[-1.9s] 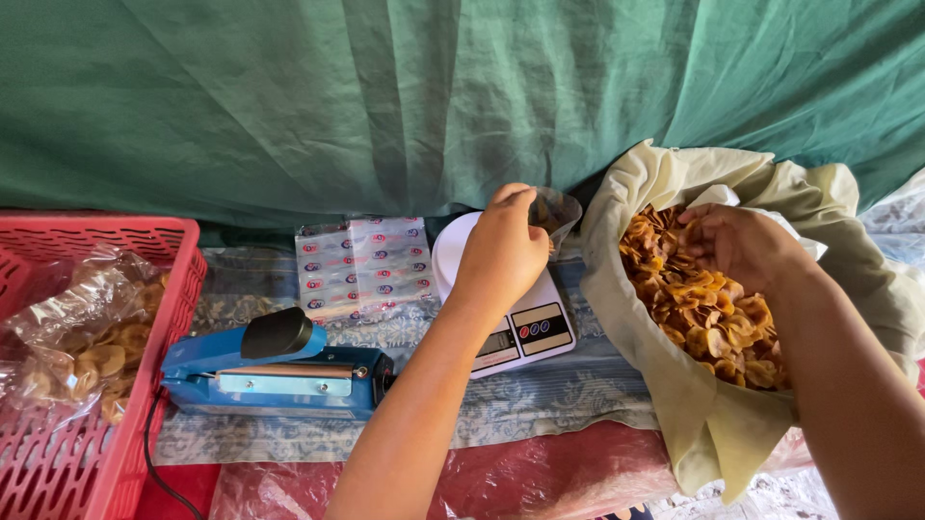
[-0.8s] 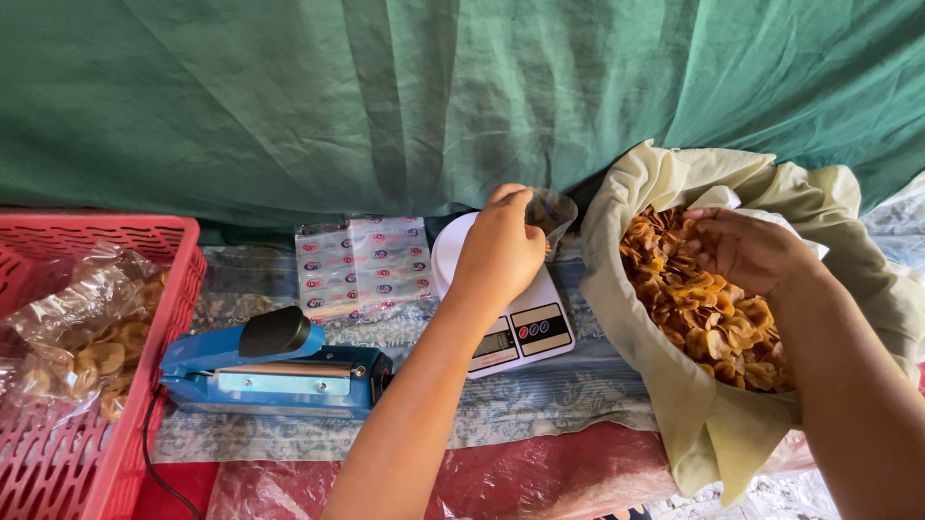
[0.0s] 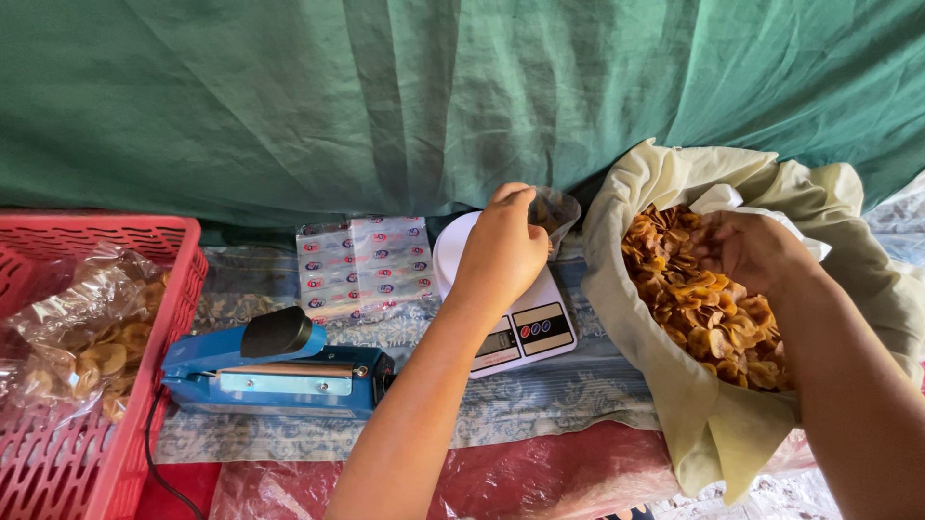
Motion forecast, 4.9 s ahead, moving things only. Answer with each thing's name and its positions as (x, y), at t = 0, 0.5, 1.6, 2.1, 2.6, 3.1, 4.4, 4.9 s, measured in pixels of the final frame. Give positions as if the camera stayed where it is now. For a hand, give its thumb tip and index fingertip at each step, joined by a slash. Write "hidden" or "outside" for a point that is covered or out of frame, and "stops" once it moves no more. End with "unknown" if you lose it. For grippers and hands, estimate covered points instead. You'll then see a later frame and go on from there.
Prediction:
right hand: (715, 228)/(704, 225) (693, 231)/(682, 223) (588, 210)/(582, 191) (670, 297)/(679, 281) (660, 222)/(658, 209) (593, 214)/(575, 218) (695, 255)/(673, 247) (702, 277)/(693, 267)

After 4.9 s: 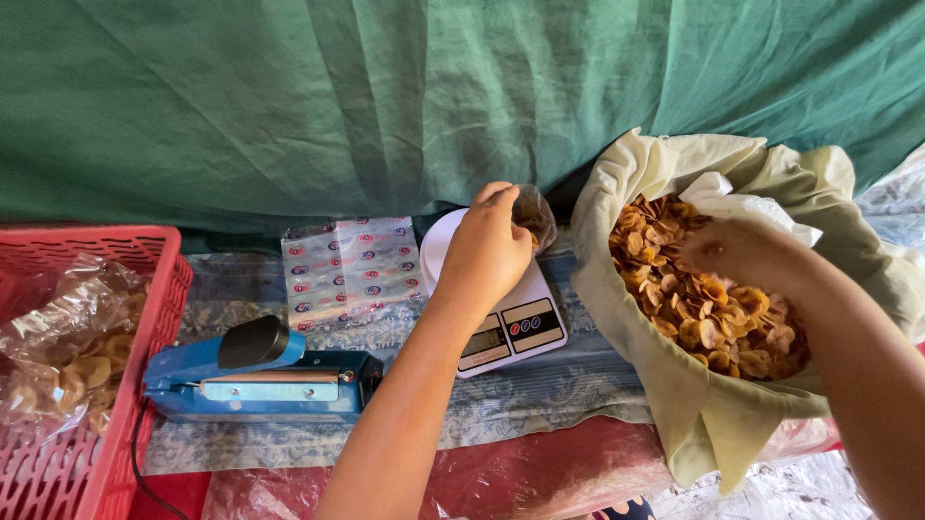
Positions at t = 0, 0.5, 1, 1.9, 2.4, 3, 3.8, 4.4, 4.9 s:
golden fried chip: hidden hidden hidden hidden hidden hidden hidden (701, 268) (669, 237)
left hand: (512, 229)/(512, 192) (512, 229)/(512, 191) (513, 231)/(513, 194) (530, 242)/(529, 203) (518, 232)/(518, 197) (508, 224)/(503, 186) (519, 231)/(517, 188) (516, 234)/(515, 192) (519, 237)/(518, 196)
right hand: (689, 261)/(681, 251) (694, 240)/(686, 236) (536, 196)/(531, 182) (654, 210)/(647, 193) (649, 242)/(642, 228) (668, 255)/(669, 251) (698, 261)/(695, 259) (704, 264)/(698, 257) (679, 234)/(671, 222)

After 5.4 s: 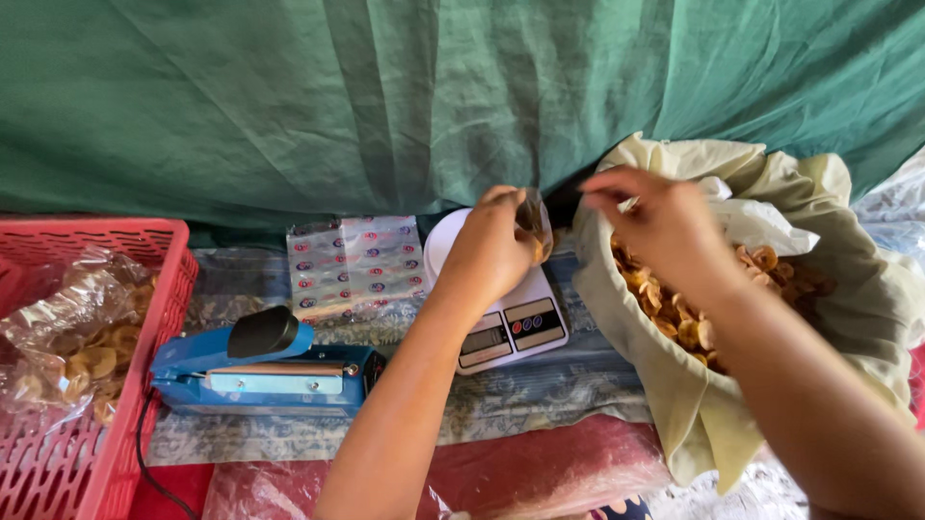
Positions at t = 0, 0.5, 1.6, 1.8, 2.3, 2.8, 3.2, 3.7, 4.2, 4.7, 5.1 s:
golden fried chip: hidden hidden hidden (669, 246) (518, 229) hidden hidden hidden hidden hidden hidden
golden fried chip: hidden hidden hidden hidden hidden (713, 317) (559, 207) hidden hidden hidden hidden
golden fried chip: hidden hidden hidden hidden hidden hidden hidden hidden (666, 274) (551, 211) hidden
left hand: (526, 237)/(519, 195) (522, 229)/(523, 190) (519, 229)/(520, 191) (519, 235)/(519, 199) (517, 236)/(514, 197) (515, 229)/(514, 191) (520, 235)/(521, 200) (507, 226)/(512, 189) (514, 232)/(515, 194) (524, 227)/(528, 196) (535, 219)/(525, 197)
right hand: (594, 208)/(591, 189) (699, 275)/(687, 262) (681, 294)/(680, 286) (687, 243)/(681, 232) (583, 222)/(587, 210) (707, 311)/(707, 299) (564, 212)/(562, 190) (676, 327)/(664, 305) (665, 271)/(662, 259) (566, 210)/(550, 195) (557, 216)/(539, 200)

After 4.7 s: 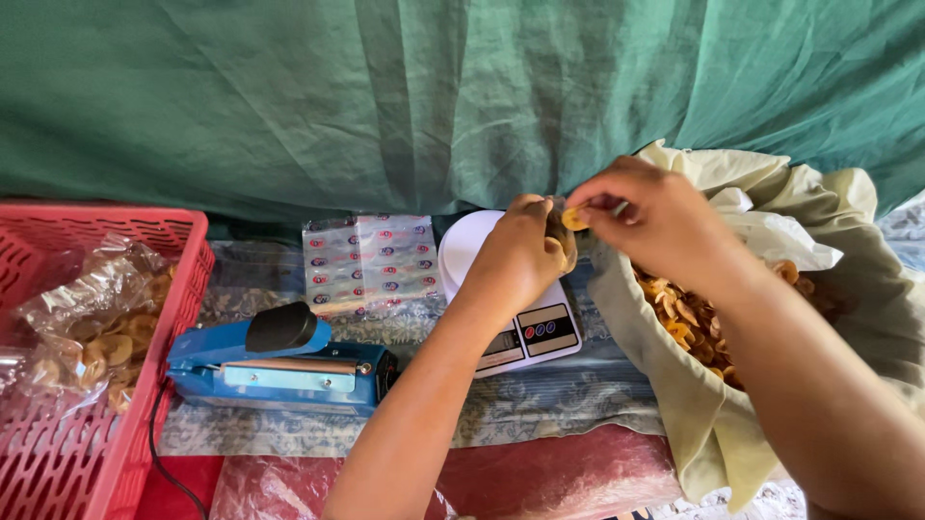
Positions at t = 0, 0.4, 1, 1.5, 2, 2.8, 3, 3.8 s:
small clear plastic bag of chips: (561, 237) (556, 233) (551, 230) (554, 229) (555, 233) (551, 234) (508, 219) (546, 225)
left hand: (544, 232)/(548, 202) (555, 225)/(546, 202) (537, 236)/(537, 196) (536, 238)/(540, 197) (535, 237)/(541, 205) (518, 222)/(517, 196) (511, 214)/(509, 185) (522, 223)/(525, 191)
right hand: (589, 218)/(573, 202) (579, 223)/(562, 206) (719, 327)/(711, 308) (695, 316)/(688, 301) (607, 213)/(600, 194) (565, 224)/(562, 212) (650, 239)/(653, 227) (727, 267)/(720, 256)

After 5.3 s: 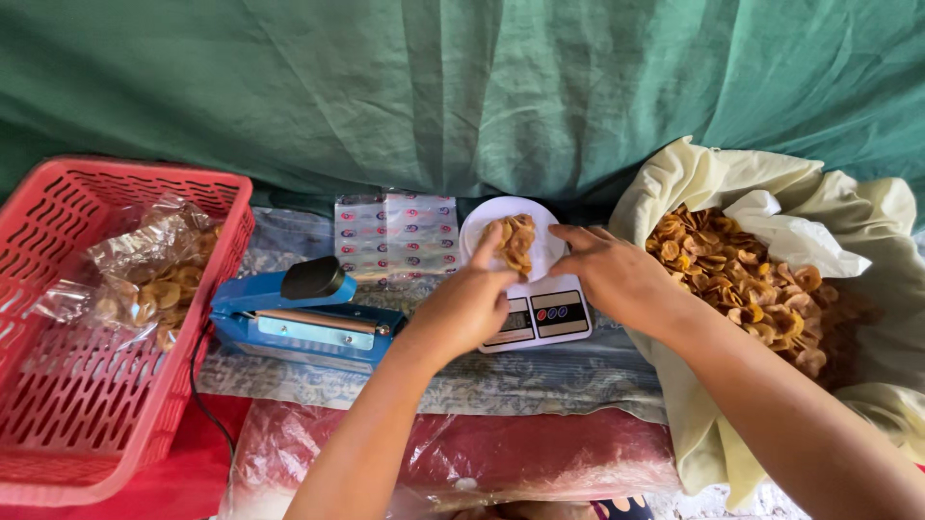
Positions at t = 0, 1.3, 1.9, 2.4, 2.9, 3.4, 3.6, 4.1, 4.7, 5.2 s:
left hand: (500, 299)/(517, 287) (490, 284)/(508, 273) (481, 276)/(499, 265) (483, 277)/(500, 267) (494, 289)/(509, 281) (486, 283)/(503, 272) (482, 274)/(490, 235) (482, 277)/(494, 238) (482, 283)/(491, 244) (492, 299)/(520, 272)
right hand: (590, 279)/(551, 274) (527, 275)/(530, 258) (653, 288)/(647, 275) (608, 287)/(608, 274) (603, 274)/(603, 270) (700, 274)/(699, 256) (691, 255)/(703, 252) (698, 250)/(702, 244) (557, 263)/(555, 249) (588, 304)/(559, 276)

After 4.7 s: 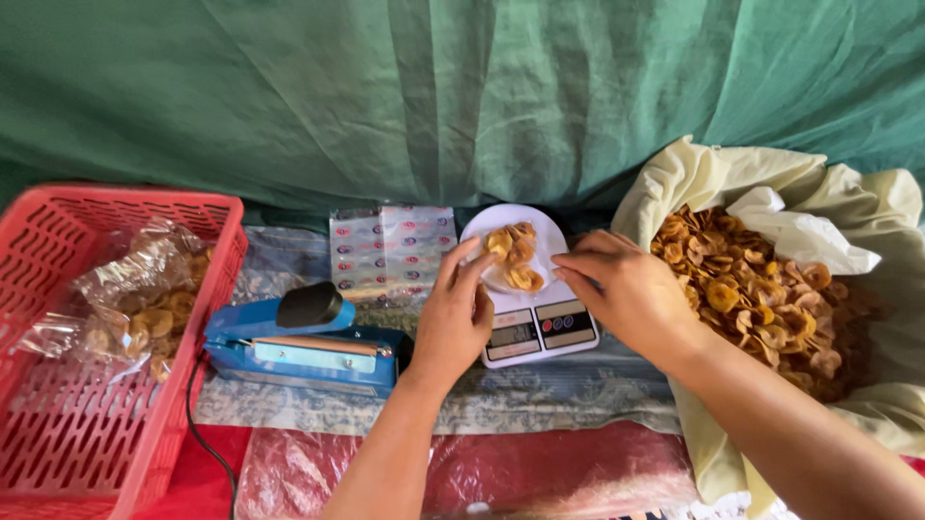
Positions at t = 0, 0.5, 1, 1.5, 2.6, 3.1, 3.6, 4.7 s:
small clear plastic bag of chips: (513, 256) (513, 256) (522, 256) (532, 258) (565, 232) (554, 179) (551, 191) (492, 242)
left hand: (482, 295)/(491, 256) (493, 312)/(522, 283) (509, 317)/(529, 295) (491, 287)/(499, 259) (552, 195)/(524, 133) (501, 206)/(511, 196) (497, 228)/(500, 231) (457, 216)/(470, 218)
right hand: (560, 274)/(557, 259) (593, 315)/(562, 286) (595, 311)/(566, 283) (593, 283)/(582, 266) (616, 205)/(612, 167) (604, 151)/(591, 153) (593, 169)/(575, 173) (539, 200)/(515, 197)

